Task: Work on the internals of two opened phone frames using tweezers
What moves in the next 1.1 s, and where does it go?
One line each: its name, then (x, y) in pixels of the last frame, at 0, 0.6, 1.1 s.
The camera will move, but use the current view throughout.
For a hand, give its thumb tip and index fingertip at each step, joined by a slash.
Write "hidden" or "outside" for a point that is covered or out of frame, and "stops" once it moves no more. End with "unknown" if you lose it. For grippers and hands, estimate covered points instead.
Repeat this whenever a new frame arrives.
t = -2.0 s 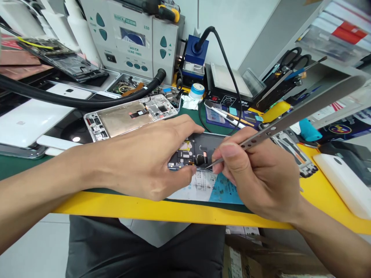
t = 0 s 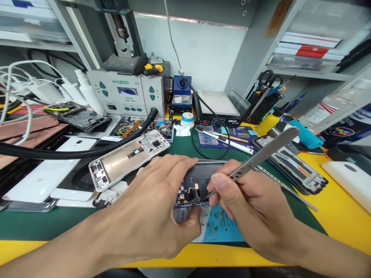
perforated metal tweezers: (246, 167) (238, 158) (239, 155)
left hand: (194, 204)/(204, 168) (193, 200)/(203, 166) (193, 201)/(201, 159)
right hand: (211, 178)/(212, 201) (213, 162)/(212, 189) (213, 158)/(211, 186)

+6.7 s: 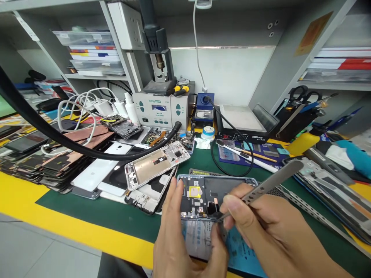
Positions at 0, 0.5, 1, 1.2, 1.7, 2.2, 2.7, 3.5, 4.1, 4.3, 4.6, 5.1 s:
right hand: (206, 191)/(216, 211) (226, 194)/(227, 229) (228, 192)/(231, 228) (225, 195)/(231, 227) (227, 198)/(231, 225) (228, 195)/(232, 224) (224, 194)/(229, 225) (220, 192)/(229, 223) (221, 191)/(234, 231) (220, 190)/(240, 235) (222, 190)/(234, 232) (198, 187)/(215, 214)

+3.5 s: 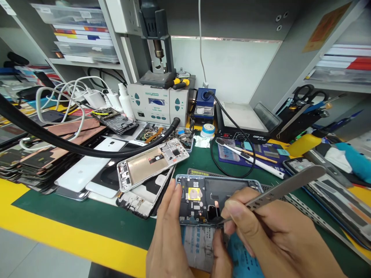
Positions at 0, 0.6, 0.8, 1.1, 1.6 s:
left hand: (197, 215)/(182, 178) (205, 214)/(185, 178) (204, 211)/(183, 176) (202, 209)/(180, 174) (203, 212)/(185, 180)
right hand: (223, 198)/(231, 232) (225, 197)/(238, 242) (224, 196)/(244, 247) (226, 196)/(238, 243) (202, 195)/(217, 222)

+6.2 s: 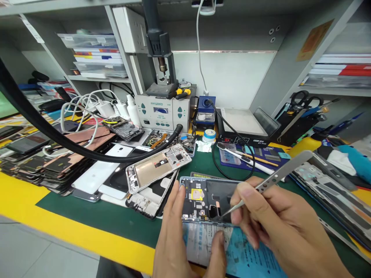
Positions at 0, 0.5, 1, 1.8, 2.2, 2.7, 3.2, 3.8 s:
perforated metal tweezers: (261, 187) (324, 162) (299, 171) (292, 172) (294, 172) (293, 172) (296, 173) (290, 174)
blue-grey opened phone frame: (218, 201) (228, 206) (228, 206) (225, 205) (229, 206) stops
left hand: (206, 223)/(182, 186) (187, 230)/(195, 202) (195, 222)/(207, 218) (196, 219)/(204, 218) (195, 224)/(205, 225) (213, 244)/(214, 223) (197, 222)/(209, 226) (199, 220)/(209, 227)
right hand: (233, 181)/(234, 221) (294, 153)/(275, 185) (269, 168)/(257, 191) (267, 166)/(252, 191) (270, 165)/(252, 193) (270, 166)/(251, 194) (274, 167)/(254, 195) (269, 169)/(250, 196)

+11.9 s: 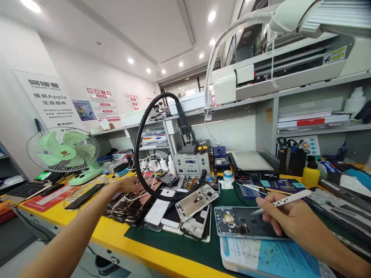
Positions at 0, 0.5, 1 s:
right hand: (253, 198)/(269, 222) (255, 202)/(273, 230) (257, 201)/(280, 237)

